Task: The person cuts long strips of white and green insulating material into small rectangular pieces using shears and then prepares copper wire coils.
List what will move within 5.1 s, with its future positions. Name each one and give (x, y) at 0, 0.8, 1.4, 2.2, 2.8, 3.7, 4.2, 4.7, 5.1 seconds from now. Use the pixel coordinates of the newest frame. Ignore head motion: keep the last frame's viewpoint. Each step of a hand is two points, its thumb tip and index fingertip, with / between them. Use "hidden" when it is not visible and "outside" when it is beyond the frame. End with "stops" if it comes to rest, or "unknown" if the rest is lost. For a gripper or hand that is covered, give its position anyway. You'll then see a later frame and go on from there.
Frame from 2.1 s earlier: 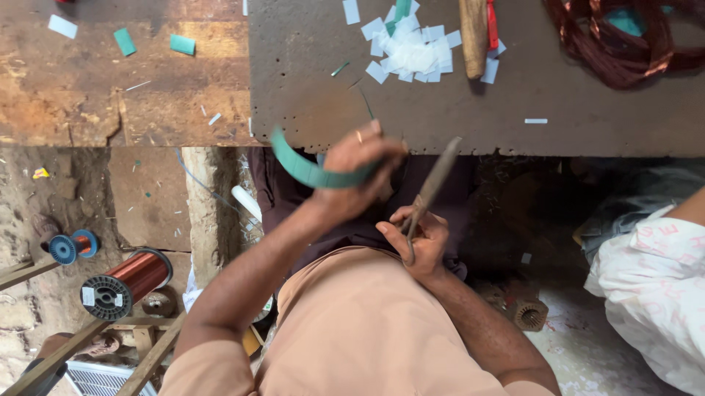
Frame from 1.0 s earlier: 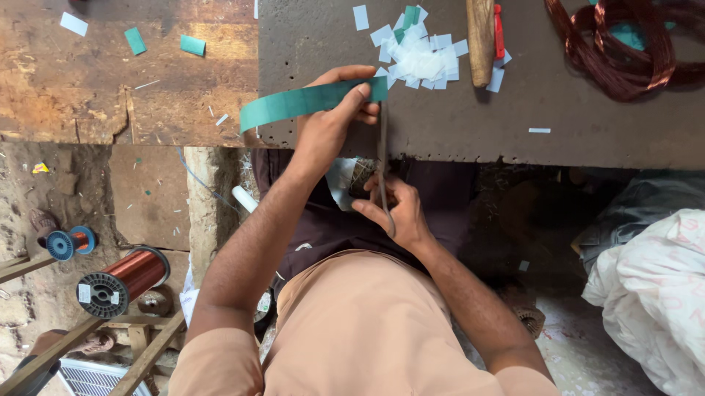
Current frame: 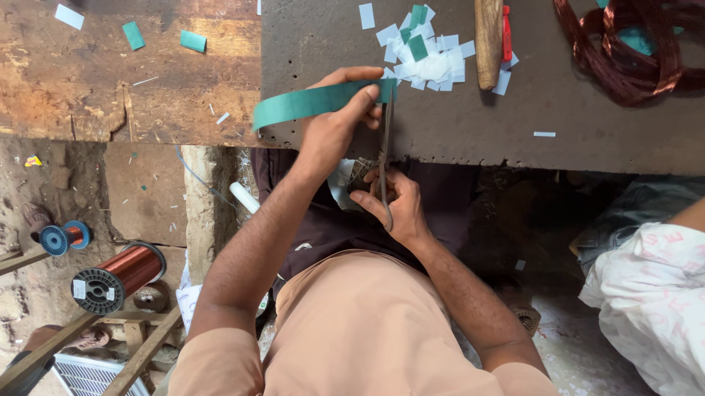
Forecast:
green insulating strip: (322, 100) (329, 97) (329, 97) (325, 95) (331, 95) (335, 95) (345, 94) (354, 95) (353, 95)

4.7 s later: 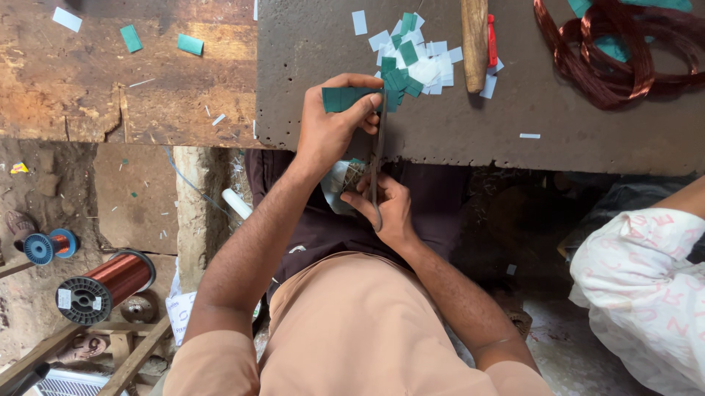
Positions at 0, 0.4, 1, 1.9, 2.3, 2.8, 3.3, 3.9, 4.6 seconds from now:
green insulating strip: (352, 99) (351, 99) (355, 97) (372, 100) (380, 102) (378, 100) (389, 102) (379, 106) hidden
metal shears: (378, 157) (378, 160) (378, 157) (378, 161) (378, 160) (377, 161) (377, 159) (379, 160) (519, 122)
left hand: (377, 96)/(381, 85) (364, 95)/(377, 82) (372, 97)/(379, 84) (369, 98)/(379, 83) (378, 102)/(383, 90) (369, 97)/(379, 82) (379, 101)/(384, 87) (373, 101)/(381, 91) (394, 114)/(400, 93)
right hand: (346, 197)/(361, 190) (347, 198)/(360, 187) (346, 197)/(360, 193) (345, 198)/(359, 186) (345, 197)/(359, 187) (346, 198)/(357, 187) (342, 194)/(358, 185) (352, 197)/(362, 196) (479, 157)/(533, 122)

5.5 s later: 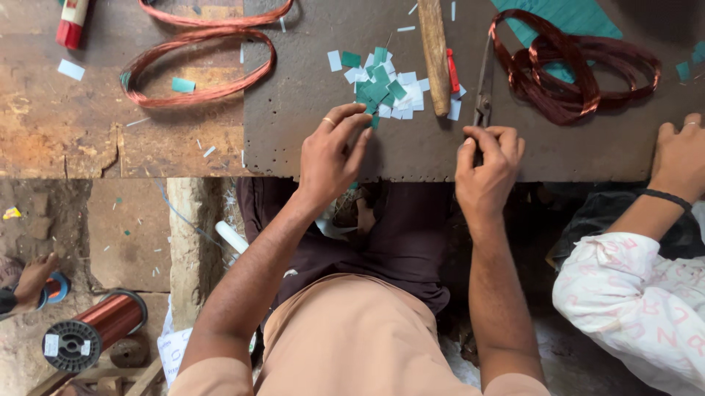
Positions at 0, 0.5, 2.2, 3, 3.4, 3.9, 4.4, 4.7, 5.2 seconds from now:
metal stator core: hidden hidden hidden (307, 112) (274, 132) (274, 143) (267, 157) stops
copper wire coil: (198, 68) (198, 68) (198, 68) (198, 68) (198, 68) (198, 68) (198, 68) (193, 68) (160, 36)
left hand: (366, 133)/(367, 119) (330, 124)/(330, 114) (329, 125)/(326, 123) (282, 112)/(282, 93) (300, 129)/(292, 101) (290, 139)/(288, 119) (255, 116)/(264, 109) (258, 82)/(241, 65) (156, 43)/(163, 45)
right hand: (469, 142)/(466, 131) (476, 147)/(465, 141) outside (328, 123)/(316, 125) (345, 144)/(336, 145) (340, 154)/(337, 150) (337, 160)/(338, 154) stops

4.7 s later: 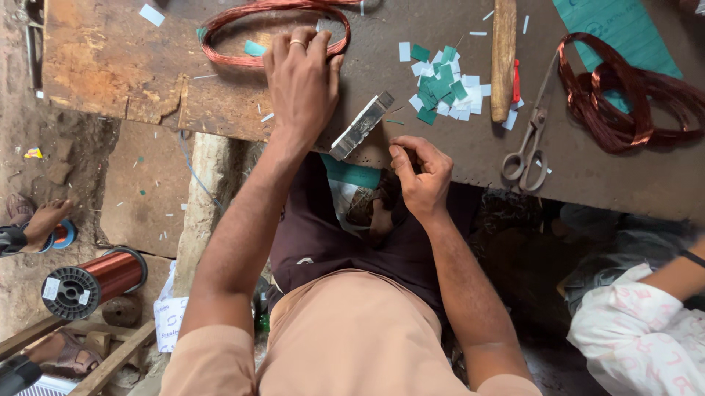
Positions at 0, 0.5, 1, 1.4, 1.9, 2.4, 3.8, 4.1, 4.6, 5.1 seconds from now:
copper wire coil: (275, 32) outside (363, 198) (390, 205) (387, 224) (409, 223) (569, 112) outside (625, 102) outside
left hand: (336, 57)/(324, 37) outside/(272, 1) (323, 166)/(330, 168) (379, 176)/(387, 163) (375, 207)/(373, 218) (326, 201)/(331, 214) (351, 115)/(343, 82) (356, 123)/(358, 100) (351, 117)/(355, 99) (352, 118)/(356, 99)
right hand: (394, 148)/(394, 143) (395, 148)/(395, 143) (393, 196)/(383, 171) (413, 205)/(404, 196) (403, 224)/(396, 214) (495, 244)/(483, 228) (576, 202)/(567, 189) (623, 169)/(627, 158) (566, 152)/(575, 146) (684, 167)/(693, 154)

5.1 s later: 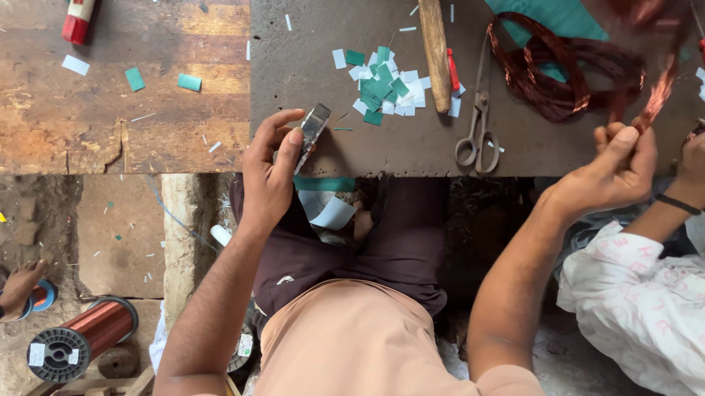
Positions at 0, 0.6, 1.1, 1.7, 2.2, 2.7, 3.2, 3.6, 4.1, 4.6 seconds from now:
metal stator core: (310, 134) (308, 135) (309, 132) (316, 129) (317, 123) (322, 123) (314, 120) (314, 118) (312, 121) (319, 108)
copper wire coil: (650, 82) (589, 58) (575, 59) (560, 77) stops
wooden stick: (435, 52) (435, 52) (435, 52) (435, 52) (435, 52) (441, 62) (429, 67) stops
pile of white and green cut pieces: (387, 86) (387, 86) (387, 86) (387, 86) (387, 86) (388, 86) (369, 84) (363, 93) (367, 97) (372, 100)
left hand: (298, 133)/(300, 114) (298, 133)/(299, 112) (297, 131)/(301, 112) (304, 130)/(307, 114) (300, 122)/(300, 104) (307, 126)/(309, 109) (297, 119)/(301, 101) (296, 119)/(300, 102) (296, 120)/(302, 104) (296, 96)/(301, 84)
right hand: (616, 126)/(622, 112) (552, 104)/(559, 92) (542, 102)/(551, 88) (366, 146)/(365, 128) (417, 128)/(417, 108) (415, 114)/(417, 89) (380, 108)/(381, 80) (365, 103)/(362, 79) (343, 94)/(340, 69) (420, 96)/(411, 83)

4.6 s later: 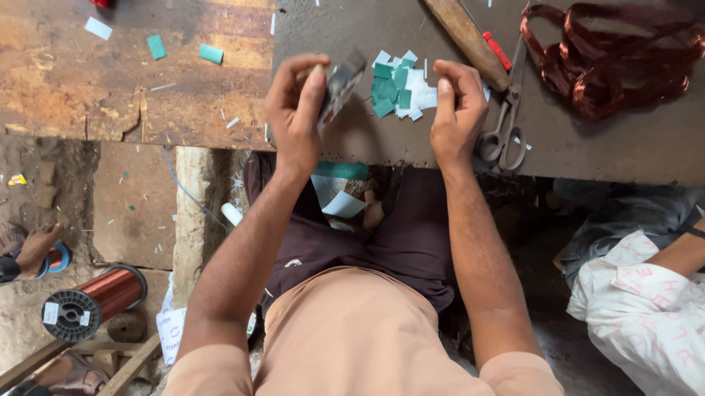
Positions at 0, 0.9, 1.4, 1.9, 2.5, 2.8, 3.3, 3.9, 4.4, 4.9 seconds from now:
metal stator core: (340, 89) (331, 83) (343, 91) (343, 91) (327, 77) stops
left hand: (317, 76)/(323, 62) (332, 102)/(318, 71) (333, 109)/(290, 67) (344, 101)/(283, 63) (340, 99)/(283, 62) (336, 104)/(278, 68) (332, 106)/(281, 67) (321, 122)/(270, 92) (393, 139)/(394, 107) (392, 139)/(396, 110)
right hand: (448, 83)/(440, 68) (436, 80)/(432, 70) (425, 84)/(425, 74) (419, 85)/(421, 78) (400, 101)/(400, 89) (403, 96)/(396, 88) (422, 92)/(423, 74) (422, 116)/(399, 105) (428, 116)/(416, 98) (426, 127)/(404, 109)

